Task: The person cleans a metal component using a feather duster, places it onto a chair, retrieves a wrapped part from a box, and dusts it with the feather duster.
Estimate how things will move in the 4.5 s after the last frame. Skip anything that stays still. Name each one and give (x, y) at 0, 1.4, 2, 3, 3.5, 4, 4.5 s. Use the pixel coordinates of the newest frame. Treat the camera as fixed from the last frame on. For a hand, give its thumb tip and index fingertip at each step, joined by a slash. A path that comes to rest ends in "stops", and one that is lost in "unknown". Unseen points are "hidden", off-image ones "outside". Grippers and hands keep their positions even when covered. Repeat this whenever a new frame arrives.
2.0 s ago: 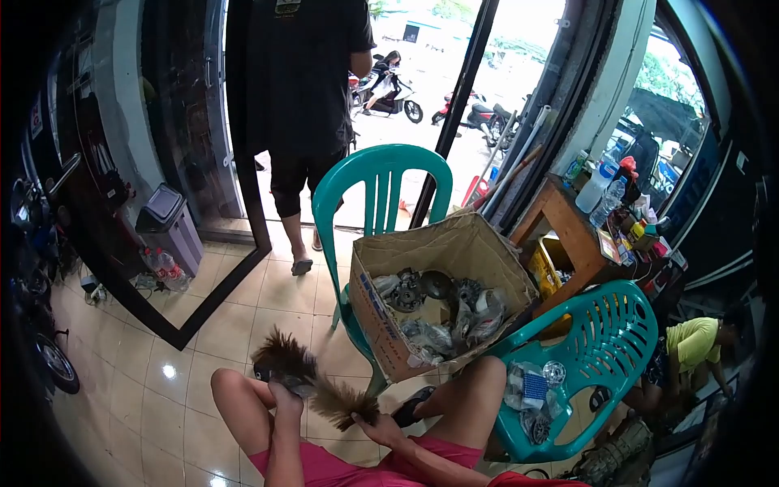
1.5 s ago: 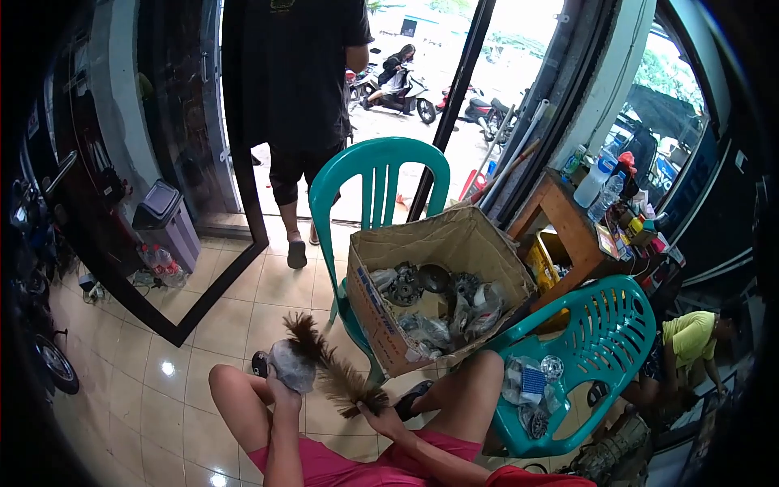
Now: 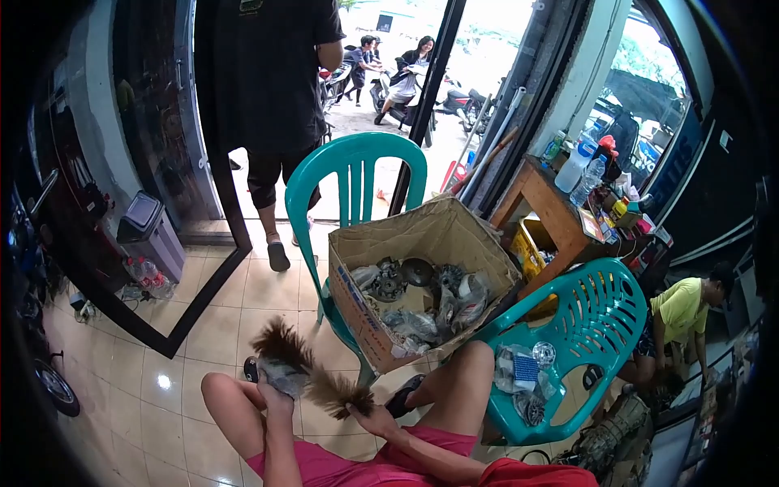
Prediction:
brown and tan feather duster: (313, 374) (322, 368) (308, 380) (305, 382) (325, 371) (310, 377) (329, 364)

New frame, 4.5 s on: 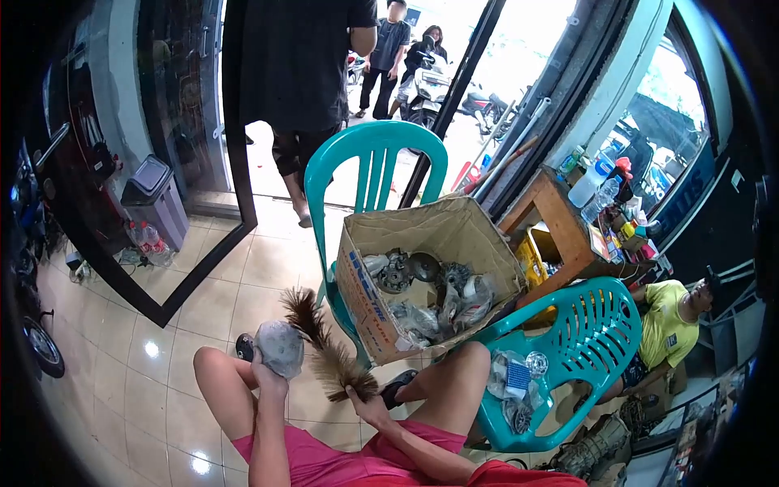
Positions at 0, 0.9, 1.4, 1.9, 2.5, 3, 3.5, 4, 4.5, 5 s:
brown and tan feather duster: (326, 349) (320, 360) (322, 346) (320, 354) (320, 352) (308, 358) (326, 350) (311, 354) (320, 352) (309, 355)

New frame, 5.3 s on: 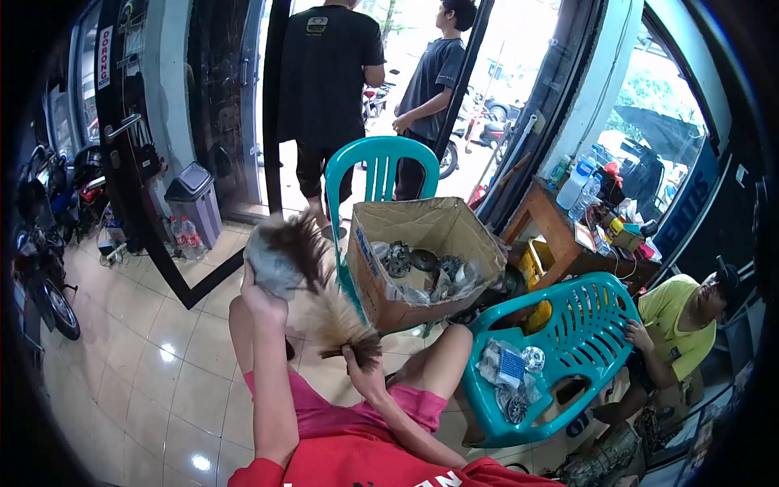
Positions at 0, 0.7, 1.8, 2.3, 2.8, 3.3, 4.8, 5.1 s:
plastic-wrapped round metal part: (278, 258) (301, 273) (298, 288) (301, 283) (306, 294) stops
brown and tan feather duster: (321, 298) (336, 329) (369, 309) (342, 333) (360, 318) (357, 320) (375, 306) (375, 306)
left hand: (250, 261)/(262, 243) (262, 280)/(283, 257) (265, 285)/(285, 261) (264, 287)/(287, 265) (273, 288)/(296, 269) (280, 289)/(300, 274) (273, 287)/(293, 272) (270, 287)/(291, 273)
right hand: (347, 351)/(348, 357) (360, 378)/(362, 379) (371, 370)/(370, 373) (365, 378)/(366, 376) (367, 375)/(367, 371) (368, 373)/(369, 375) (372, 369)/(372, 370) (373, 368)/(376, 367)

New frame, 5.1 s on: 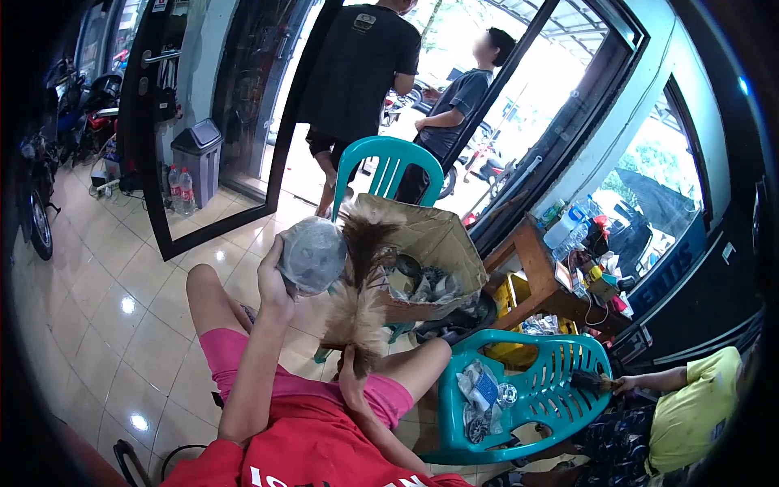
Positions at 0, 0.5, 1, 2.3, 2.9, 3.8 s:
plastic-wrapped round metal part: (313, 254) (308, 256) (308, 253) (305, 255) (304, 255) (283, 256)
brown and tan feather duster: (362, 290) (332, 304) (360, 289) (353, 294) (350, 300) (310, 299)
right hand: (346, 350)/(349, 350) (342, 353)/(343, 350) (351, 348)/(346, 356) (347, 348)/(342, 353) (345, 350)/(342, 351) (332, 351)/(335, 345)

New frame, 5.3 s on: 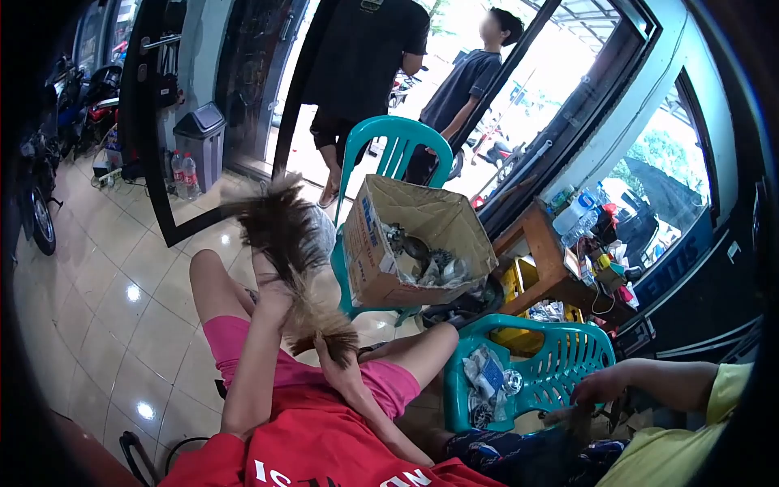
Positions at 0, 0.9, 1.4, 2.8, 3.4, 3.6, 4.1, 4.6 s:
plastic-wrapped round metal part: (303, 236) (248, 227) (216, 240) (83, 333) (63, 363) (70, 376) (76, 373) (74, 382)
brown and tan feather duster: (301, 284) (248, 275) (224, 284) (104, 370) (92, 380) (115, 349) (133, 341) (139, 363)
left hand: (267, 229)/(287, 212) (218, 219)/(235, 208) (184, 235)/(196, 222) (65, 345)/(67, 323) unknown
right hand: (320, 339)/(318, 333) (512, 302)/(503, 303) (547, 353)/(539, 352) (285, 220)/(265, 221) (180, 404)/(169, 396) (184, 378)/(167, 364) (196, 377)/(186, 364) (198, 380)/(192, 371)

